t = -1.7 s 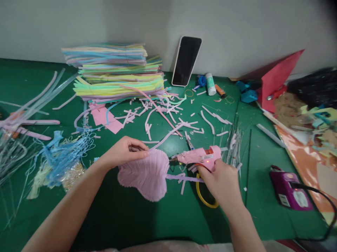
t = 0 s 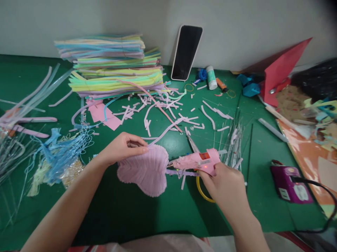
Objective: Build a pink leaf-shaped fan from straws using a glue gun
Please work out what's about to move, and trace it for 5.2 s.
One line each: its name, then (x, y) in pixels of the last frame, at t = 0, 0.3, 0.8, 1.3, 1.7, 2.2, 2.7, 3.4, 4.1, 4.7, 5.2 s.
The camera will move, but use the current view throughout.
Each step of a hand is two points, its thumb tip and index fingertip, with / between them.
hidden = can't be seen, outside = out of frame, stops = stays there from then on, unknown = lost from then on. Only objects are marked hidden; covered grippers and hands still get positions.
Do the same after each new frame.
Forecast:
pink hot glue gun: (201, 161) (201, 161) (202, 161) (201, 160) (203, 158) (205, 155) (206, 152) (207, 150) (202, 145) (197, 140) (195, 140)
right hand: (203, 165)/(209, 177) (204, 166)/(208, 175) (203, 167)/(210, 178) (204, 166)/(209, 176) (204, 165)/(214, 177) (205, 161)/(217, 173) (203, 159)/(213, 170) (204, 157)/(213, 169) (200, 153)/(208, 163) (193, 148)/(201, 157) (194, 149)/(199, 157)

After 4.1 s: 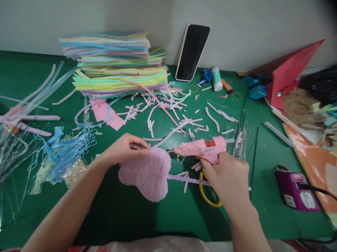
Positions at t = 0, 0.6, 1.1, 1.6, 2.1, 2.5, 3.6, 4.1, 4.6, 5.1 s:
pink leaf-shaped fan: (147, 174) (147, 175) (147, 175) (147, 175) (143, 172) (134, 149) (168, 209) (168, 197) (170, 183) (187, 201)
pink hot glue gun: (207, 148) (202, 143) (199, 143) (203, 146) (218, 150) (228, 152) stops
left hand: (153, 153)/(151, 154) (153, 154)/(151, 155) (153, 154)/(151, 155) (153, 155)/(151, 155) (143, 152)/(143, 151) (117, 165)/(125, 162) (166, 180)/(159, 175) (167, 172)/(159, 172) (167, 168)/(162, 165) (118, 131)/(129, 127)
right hand: (205, 156)/(213, 167) (198, 151)/(206, 161) (199, 153)/(204, 161) (202, 156)/(210, 166) unknown

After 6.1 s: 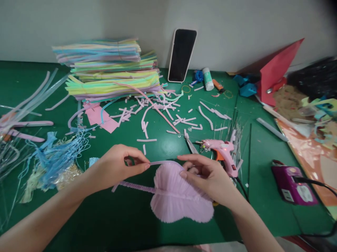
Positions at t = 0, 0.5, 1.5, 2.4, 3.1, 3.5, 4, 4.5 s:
pink leaf-shaped fan: (179, 195) (178, 190) (165, 188) (158, 195) (158, 196) (158, 198) (157, 201) (155, 197)
left hand: (151, 165)/(149, 170) (156, 168)/(153, 173) (155, 165)/(154, 158) (154, 173)/(154, 157) stops
right hand: (181, 173)/(176, 161) (181, 170)/(175, 161) (176, 170)/(174, 154) (169, 173)/(167, 161) (167, 173)/(165, 163) (166, 174)/(165, 163) (156, 174)/(159, 174) (161, 174)/(168, 160)

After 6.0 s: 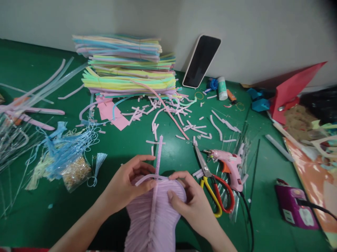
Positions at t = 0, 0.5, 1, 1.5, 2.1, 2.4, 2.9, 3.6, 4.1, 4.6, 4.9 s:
pink leaf-shaped fan: (154, 213) (154, 216) (154, 218) (153, 219) (153, 219) (153, 219) (152, 221) stops
left hand: (156, 182)/(155, 163) (153, 180)/(151, 183) (156, 183)/(152, 186) (162, 185)/(160, 177) (156, 186)/(160, 175) (154, 185)/(150, 188) (154, 182)/(151, 186) (157, 179)/(156, 182) (160, 182)/(156, 164) (162, 190)/(157, 194) (162, 192)/(158, 196)
right hand: (170, 193)/(170, 182) (169, 195)/(170, 184) (169, 198)/(171, 189) (169, 197)/(168, 187) (167, 199)/(164, 190) (166, 199)/(163, 187) (164, 200)/(158, 191) (164, 203)/(156, 191) (163, 195)/(163, 186) (163, 194)/(162, 192) (163, 194)/(163, 193)

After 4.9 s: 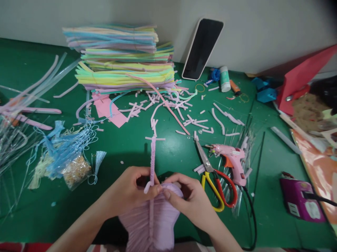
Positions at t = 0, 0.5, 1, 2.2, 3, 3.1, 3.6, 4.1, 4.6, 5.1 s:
pink leaf-shaped fan: (151, 218) (151, 218) (151, 219) (149, 217) (155, 211) (154, 210) (153, 210) (157, 184) (153, 156) (161, 152)
left hand: (162, 188)/(158, 193) (160, 189)/(155, 193) (160, 188)/(156, 190) (156, 185)/(152, 187) (155, 173)/(151, 177) (155, 172)/(150, 176) (154, 172)/(150, 175) (155, 167)/(152, 169) (152, 184)/(163, 190) (140, 147)/(154, 143)
right hand: (163, 191)/(163, 190) (179, 176)/(174, 176) (181, 172)/(177, 176) (176, 178)/(173, 180) (206, 171)/(203, 170) (209, 171)/(206, 171) (197, 170)/(198, 192) (181, 175)/(179, 165) (177, 166)/(165, 170) (188, 169)/(179, 180)

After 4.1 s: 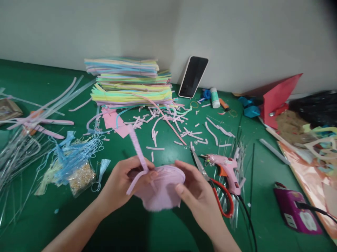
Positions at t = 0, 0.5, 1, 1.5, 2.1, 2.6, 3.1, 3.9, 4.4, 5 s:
pink leaf-shaped fan: (158, 187) (154, 162) (161, 158) (166, 154) (167, 153) (165, 149) (163, 148) (159, 147) (162, 149) (160, 147)
left hand: (156, 171)/(154, 173) (153, 187)/(163, 192) (145, 153)/(156, 151) (163, 159)/(161, 150) (166, 158)/(163, 150) (164, 155)/(161, 149) (162, 154)/(160, 149) (159, 152)/(156, 143) (162, 155)/(159, 148) (158, 153)/(156, 147)
right hand: (179, 180)/(178, 171) (175, 170)/(165, 175) (184, 173)/(177, 184) (174, 184)/(174, 186) (174, 180)/(176, 183) (173, 175)/(172, 177) (171, 172)/(170, 170) (179, 165)/(179, 170) (185, 162)/(185, 172) (188, 162)/(187, 164)

